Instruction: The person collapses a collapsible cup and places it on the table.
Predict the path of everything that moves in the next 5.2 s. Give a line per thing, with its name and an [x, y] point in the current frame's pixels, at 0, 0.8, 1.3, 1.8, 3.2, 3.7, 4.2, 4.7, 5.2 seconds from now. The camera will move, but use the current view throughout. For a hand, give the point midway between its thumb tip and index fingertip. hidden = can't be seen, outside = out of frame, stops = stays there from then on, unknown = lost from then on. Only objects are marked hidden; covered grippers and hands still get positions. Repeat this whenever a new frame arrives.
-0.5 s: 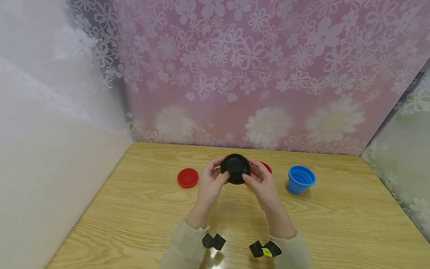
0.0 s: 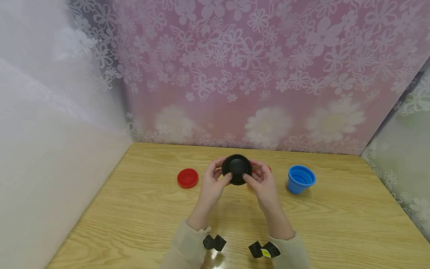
black collapsible cup: [236, 170] [238, 175] [233, 166] [234, 166] [237, 167] [238, 173] [239, 176] [237, 183] [236, 186]
left hand: [235, 166] [230, 169] [226, 159] [228, 160] [230, 163] [231, 168] [234, 166] [237, 171] [240, 173]

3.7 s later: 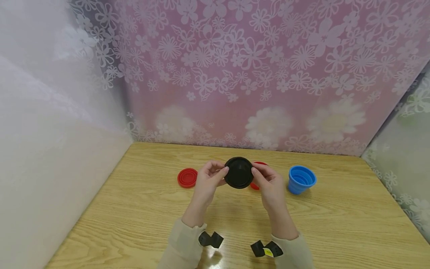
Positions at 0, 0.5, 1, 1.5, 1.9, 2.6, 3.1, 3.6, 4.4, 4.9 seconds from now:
black collapsible cup: [239, 173] [240, 176] [238, 183] [237, 185] [236, 186] [234, 186] [236, 186] [243, 178] [238, 174] [238, 172]
left hand: [231, 168] [235, 166] [238, 170] [240, 173] [240, 174] [239, 175] [238, 173] [236, 173] [231, 170] [231, 170]
right hand: [255, 166] [254, 166] [249, 171] [245, 173] [244, 174] [242, 175] [244, 173] [256, 167] stops

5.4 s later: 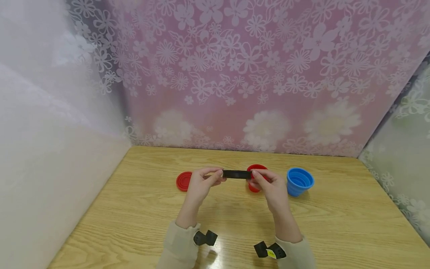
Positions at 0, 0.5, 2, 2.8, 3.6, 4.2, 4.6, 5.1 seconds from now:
black collapsible cup: [236, 175] [237, 173] [232, 175] [219, 180] [219, 184] stops
left hand: [228, 171] [228, 173] [224, 171] [214, 177] [214, 180] [214, 180] [219, 177] [234, 177]
right hand: [257, 172] [255, 172] [248, 171] [233, 177] [233, 180] [231, 179] [235, 177] [253, 177]

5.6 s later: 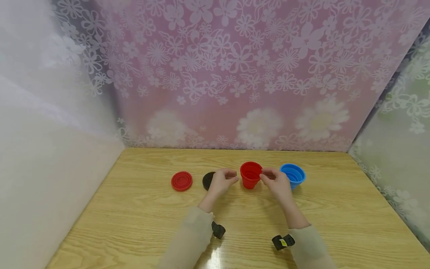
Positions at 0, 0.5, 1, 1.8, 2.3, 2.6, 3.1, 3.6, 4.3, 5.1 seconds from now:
red collapsible cup: [251, 175] [251, 175] [251, 176] [231, 171] [231, 174] [232, 178] [233, 183] [236, 186] [234, 190] [236, 182]
left hand: [242, 175] [248, 174] [248, 175] [226, 167] [224, 167] [225, 168] [226, 171] [231, 171] [233, 176] [232, 172]
right hand: [265, 172] [265, 174] [263, 176] [245, 168] [245, 167] [246, 168] [247, 170] [246, 172] [244, 177] [246, 172]

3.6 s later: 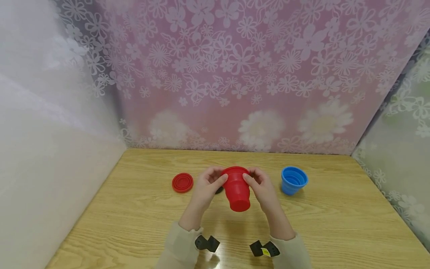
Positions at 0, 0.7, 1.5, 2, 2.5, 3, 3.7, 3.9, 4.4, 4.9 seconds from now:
red collapsible cup: [236, 188] [235, 192] [236, 184] [239, 181] [232, 176] [234, 176] [227, 172] [225, 168] [228, 169] [231, 170]
left hand: [232, 173] [234, 178] [232, 174] [233, 175] [227, 169] [231, 170] [226, 167] [223, 165] stops
right hand: [247, 174] [245, 180] [247, 174] [251, 171] [247, 172] [248, 171] [242, 173] [238, 174] [242, 172] [249, 170]

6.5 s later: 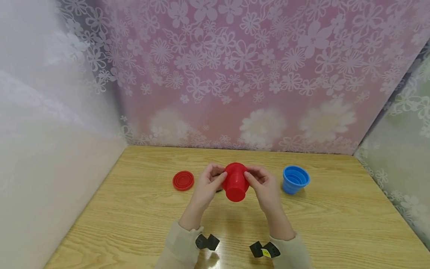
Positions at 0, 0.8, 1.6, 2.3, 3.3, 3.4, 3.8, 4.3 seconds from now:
right hand: [249, 170] [243, 174] [241, 176] [245, 173] [242, 176] [242, 176] [242, 175] [244, 173]

